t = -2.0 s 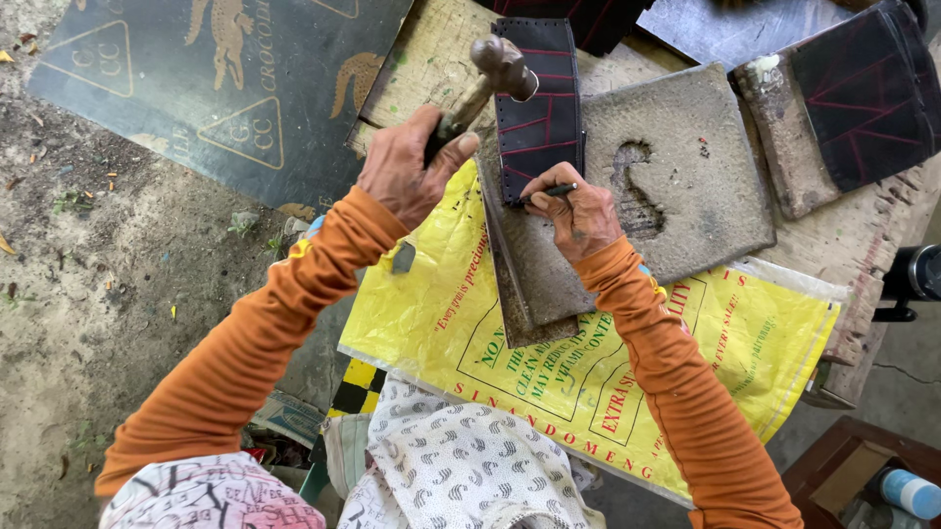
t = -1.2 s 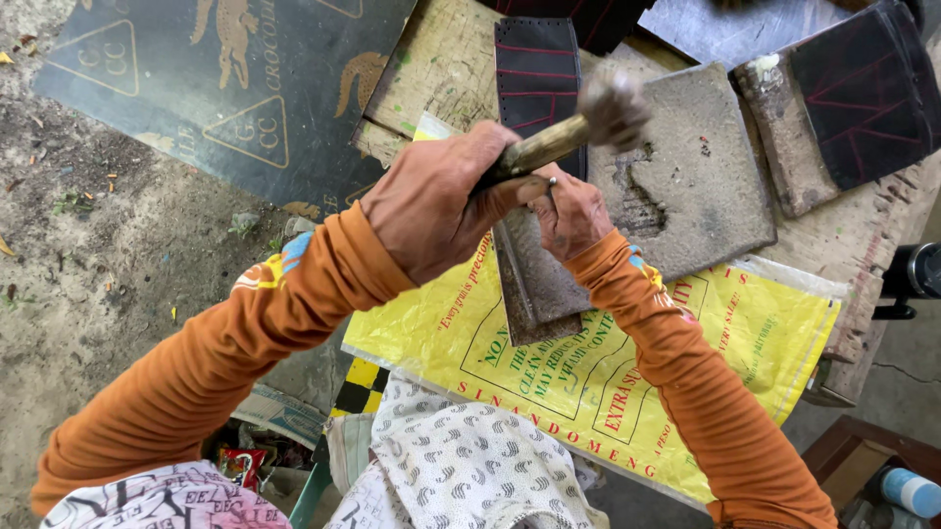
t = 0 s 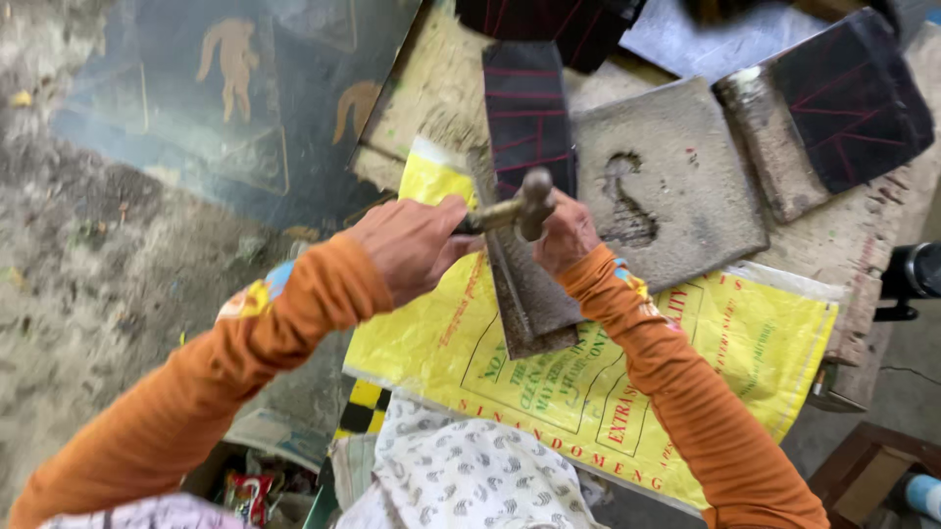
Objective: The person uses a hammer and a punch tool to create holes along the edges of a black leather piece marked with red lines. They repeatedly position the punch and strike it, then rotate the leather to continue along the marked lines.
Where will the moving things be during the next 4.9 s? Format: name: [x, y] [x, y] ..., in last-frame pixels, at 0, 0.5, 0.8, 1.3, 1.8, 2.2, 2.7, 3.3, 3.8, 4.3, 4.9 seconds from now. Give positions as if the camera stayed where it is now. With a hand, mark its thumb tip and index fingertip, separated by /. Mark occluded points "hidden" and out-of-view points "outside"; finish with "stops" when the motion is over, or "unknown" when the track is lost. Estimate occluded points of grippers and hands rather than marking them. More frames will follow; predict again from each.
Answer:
ball-peen hammer: [503, 213] [493, 201] [494, 202] [474, 168] [503, 165] [549, 191] [555, 191] [479, 145] [501, 170] [469, 189] [466, 154]
thin metal punch: [542, 207] [554, 216] [572, 198] [561, 200] [554, 204] [537, 219] [529, 206] [519, 188] [525, 191] [532, 194] [535, 195]
left hand: [469, 238]/[448, 216] [474, 232]/[448, 220] [474, 230]/[448, 219] [457, 202]/[424, 195] [488, 199]/[456, 188] [544, 211]/[506, 192] [528, 221]/[502, 197] [477, 175]/[442, 169] [465, 200]/[442, 189] [448, 221]/[423, 211] [445, 193]/[415, 186]
right hand: [529, 207]/[513, 195] [547, 209]/[548, 209] [566, 191]/[564, 197] [551, 195]/[549, 199] [541, 197]/[547, 204] [541, 203]/[541, 201] [540, 205]/[538, 200] [514, 183]/[515, 190] [511, 188]/[514, 186] [528, 189]/[525, 195] [526, 189]/[526, 195]

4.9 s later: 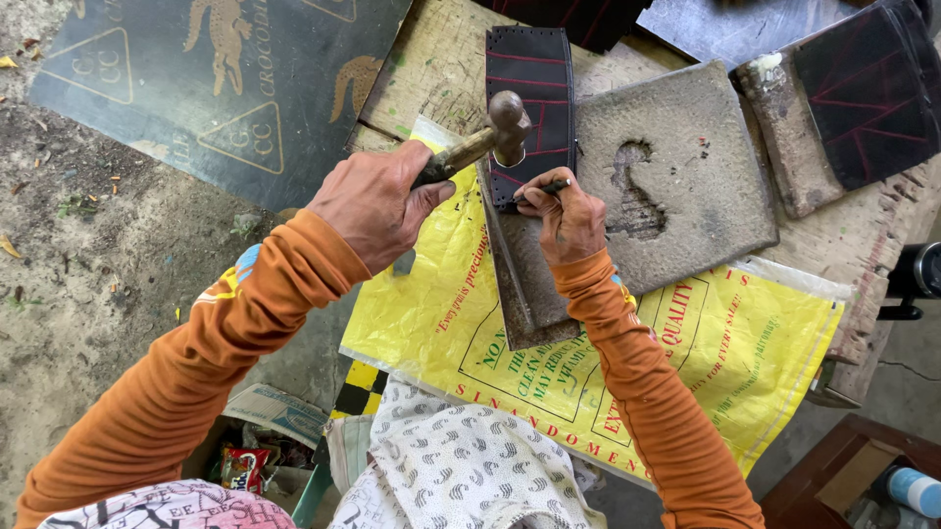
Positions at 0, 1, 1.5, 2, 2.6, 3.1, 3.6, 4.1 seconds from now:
ball-peen hammer: [473, 148] [483, 33] [458, 137] [479, 100] [501, 91] [461, 117] [489, 123] [542, 8]
thin metal punch: [543, 191] [527, 191] [543, 205] [624, 175] [541, 167] [537, 164] stops
narrow black leather piece with red lines: [532, 115] [532, 115] [539, 135] [553, 132] [574, 129] stops
left hand: [450, 189]/[419, 181] [551, 88]/[498, 54] [455, 174]/[432, 163] [477, 165]/[468, 142] [503, 148]/[486, 128] [452, 159]/[415, 158] [481, 165]/[449, 150] [541, 76]/[518, 79]
right hand: [533, 185]/[534, 190] [523, 185]/[528, 188] [533, 192]/[534, 199] [624, 161]/[617, 169] [529, 165]/[531, 168] [524, 164]/[528, 168] stops

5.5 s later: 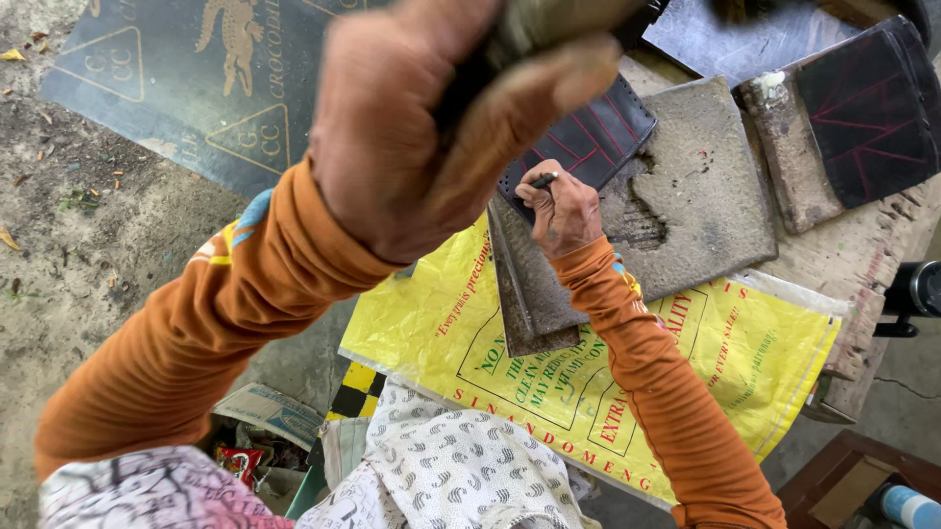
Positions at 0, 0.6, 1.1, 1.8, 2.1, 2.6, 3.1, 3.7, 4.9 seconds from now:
ball-peen hammer: [537, 26] [478, 146] [494, 156] [480, 161] [484, 140] [554, 127] [589, 42] [404, 212] [481, 158]
narrow black leather piece with red lines: [594, 143] [594, 143] [594, 143] [594, 143] [594, 143] [594, 143] [594, 143] [586, 154] [602, 161]
left hand: [543, 126]/[519, 93] [460, 176]/[426, 160] [480, 185]/[446, 166] [468, 191]/[435, 181] [470, 174]/[430, 167] [512, 183]/[479, 163] [554, 141]/[543, 74] [404, 171]/[412, 220] [471, 182]/[435, 181]
right hand: [525, 177]/[531, 184] [520, 167]/[525, 173] [522, 169]/[524, 165] [541, 179]/[539, 186] [534, 178]/[537, 183] [529, 179]/[532, 183] [526, 187]/[521, 165] [527, 166]/[534, 175] [540, 178]/[538, 184]

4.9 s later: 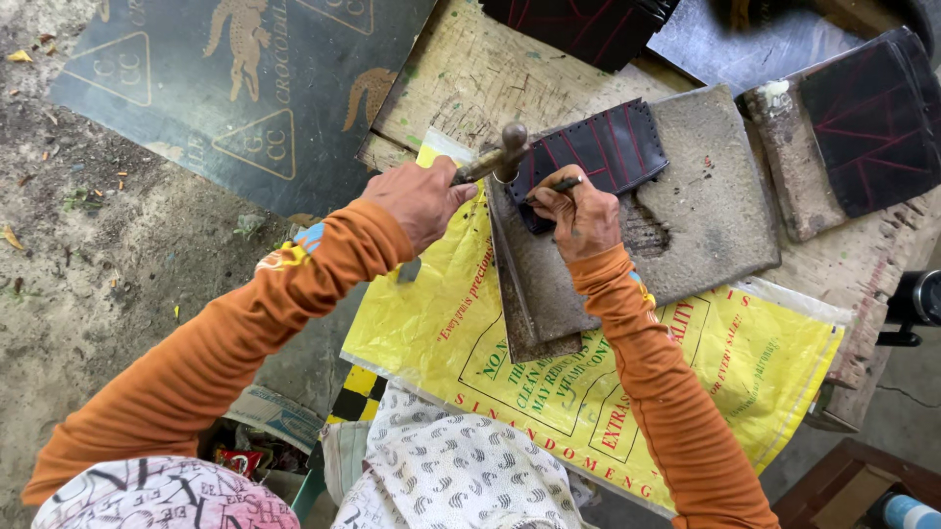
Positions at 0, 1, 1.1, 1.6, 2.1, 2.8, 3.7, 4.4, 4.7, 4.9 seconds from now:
ball-peen hammer: [487, 163] [551, 163] [603, 102] [504, 160] [498, 183] [502, 172] [603, 148] [500, 182] stops
thin metal punch: [559, 187] [547, 189] [547, 189] [549, 187] [568, 191] [559, 197] hidden [572, 201] stops
left hand: [477, 187]/[440, 185] [554, 190]/[513, 165] [563, 163]/[527, 142] [487, 198]/[453, 183] [484, 210]/[454, 200] [490, 205]/[452, 192] [584, 191]/[558, 170] [478, 215]/[449, 203] stops
right hand: [545, 183]/[542, 190] [538, 186]/[541, 188] [535, 186]/[541, 193] [531, 190]/[537, 186] [555, 191]/[554, 196] [547, 191]/[547, 199] [542, 196]/[547, 194] [562, 199]/[564, 205] [555, 201]/[555, 206] [555, 202]/[554, 208]

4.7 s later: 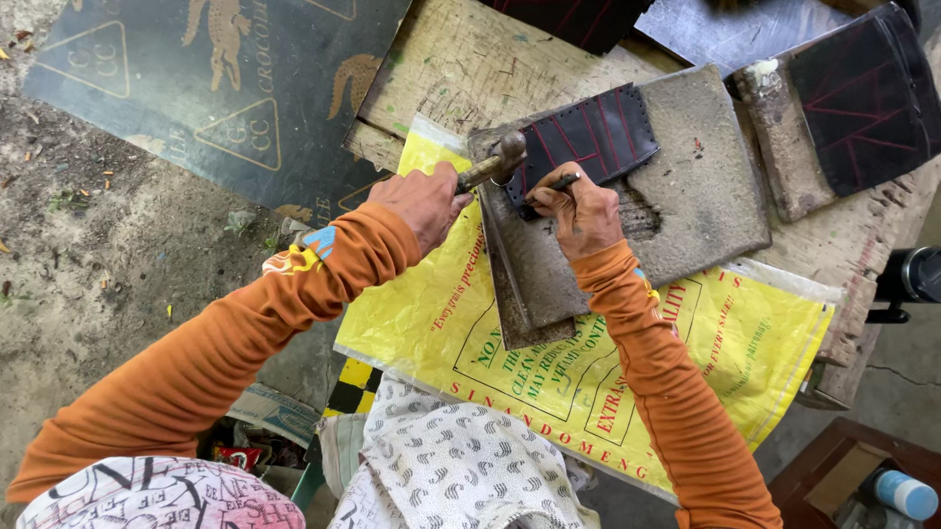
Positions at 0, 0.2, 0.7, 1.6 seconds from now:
ball-peen hammer: [487, 169] [487, 169] [488, 171] [548, 173]
left hand: [469, 200]/[438, 190] [470, 199]/[438, 188] [470, 200]/[440, 187] [524, 201]/[491, 178]

